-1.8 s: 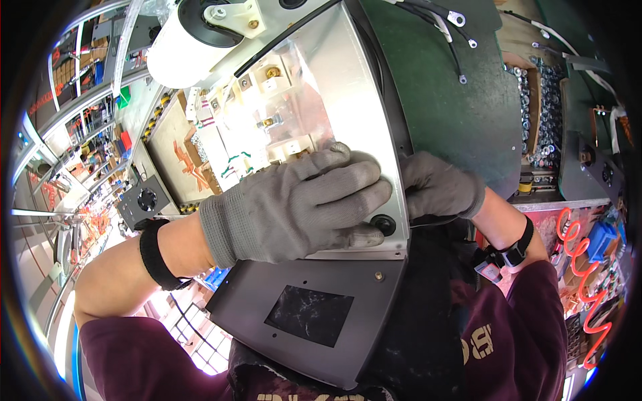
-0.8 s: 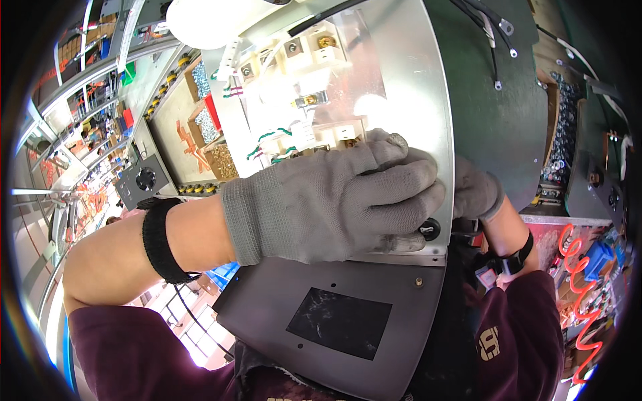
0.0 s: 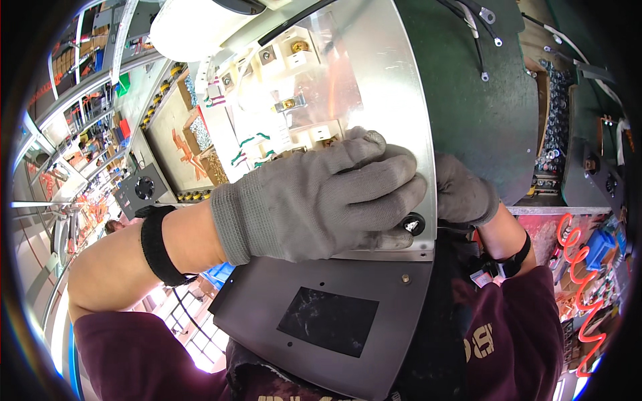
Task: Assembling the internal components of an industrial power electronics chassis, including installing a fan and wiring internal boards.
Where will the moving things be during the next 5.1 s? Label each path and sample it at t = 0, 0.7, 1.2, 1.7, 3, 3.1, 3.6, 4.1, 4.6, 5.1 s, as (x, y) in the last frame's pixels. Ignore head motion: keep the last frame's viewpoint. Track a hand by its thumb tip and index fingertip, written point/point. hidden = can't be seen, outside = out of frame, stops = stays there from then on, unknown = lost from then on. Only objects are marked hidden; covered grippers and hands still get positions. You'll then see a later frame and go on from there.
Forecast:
metal chassis with gray fan panel: (321, 150) (329, 142) (313, 129) (313, 129) (313, 129) (313, 129) (313, 129) (313, 129) (308, 140) (297, 149)
black fan cable with red end and white plug: (411, 226) (414, 201) (483, 238) hidden (513, 325) stops
red and gray pneumatic screwdriver: hidden hidden hidden hidden (504, 258) (444, 279) (316, 284) (310, 281) (306, 279) (316, 282)
brass screw: hidden hidden hidden hidden hidden hidden (305, 212) (298, 206) (290, 187) (296, 191)
left hand: (377, 220)/(414, 215) (384, 231)/(420, 239) (282, 194)/(311, 197) (237, 154)/(229, 151) (279, 243)/(282, 223) (285, 254)/(293, 230) (265, 236)/(277, 228) (262, 215)/(285, 200) (274, 181)/(283, 173) (301, 220)/(317, 211)
right hand: (411, 207)/(390, 195) (416, 210)/(403, 195) outside unknown

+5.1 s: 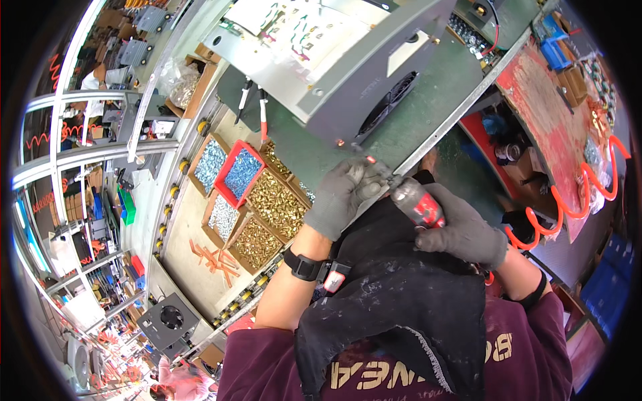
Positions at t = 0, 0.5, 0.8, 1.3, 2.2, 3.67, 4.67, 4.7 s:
metal chassis with gray fan panel: (336, 60) (336, 60) (336, 60) (336, 60) (336, 60) (298, 54) (292, 61) (292, 61)
red and gray pneumatic screwdriver: (415, 203) (466, 187) (483, 153) (479, 113) (538, 108) hidden hidden hidden
brass screw: hidden (419, 128) (435, 84) (425, 53) hidden hidden hidden hidden
left hand: (359, 167)/(368, 163) (412, 112)/(423, 129) (421, 104)/(432, 113) (400, 148)/(406, 147) (295, 225)/(296, 222) (288, 162)/(292, 156) (396, 141)/(397, 139) (394, 146)/(396, 143)
right hand: (414, 239)/(416, 204) (469, 216)/(464, 195) (496, 181)/(473, 168) (481, 137)/(481, 120) (532, 109)/(536, 105) outside (414, 44)/(399, 34) (417, 46)/(400, 33)

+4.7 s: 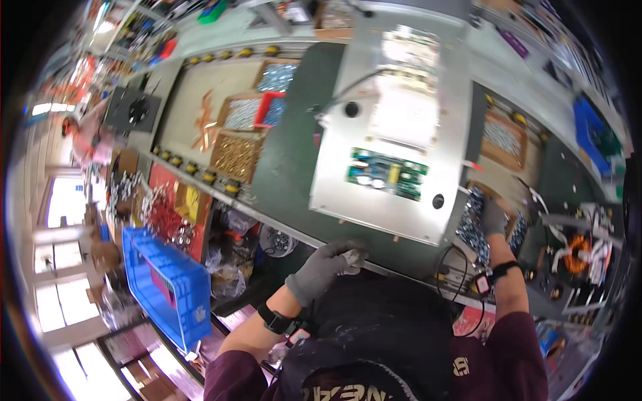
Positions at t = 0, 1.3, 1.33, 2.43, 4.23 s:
metal chassis with gray fan panel: (396, 130) (359, 115) (354, 113) (291, 138) (340, 143)
left hand: (355, 254)/(362, 249) (336, 163)/(340, 147) (334, 163)/(337, 145) (318, 176)/(323, 188) (355, 201)/(359, 190)
right hand: (478, 214)/(485, 194) (470, 223)/(455, 218) (474, 225)/(459, 220) (439, 213)/(429, 218) (381, 196)/(377, 178)

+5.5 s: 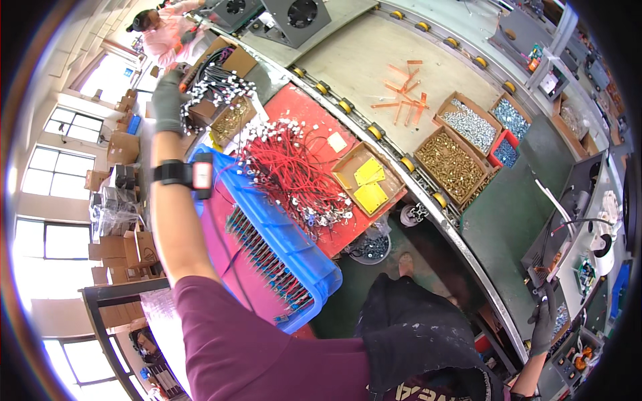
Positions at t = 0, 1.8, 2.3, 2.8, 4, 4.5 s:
thin black and red lead with ring terminal: (187, 86) (112, 30) (118, 30) (547, 257) (523, 269) (527, 270)
silver bolt: (545, 298) (542, 307) (543, 303) (554, 320) (531, 281) (539, 285)
right hand: (545, 301)/(544, 291) (541, 308)/(543, 293) (545, 307)/(547, 294) (553, 328)/(559, 310) (536, 288)/(540, 276) (540, 294)/(541, 285)

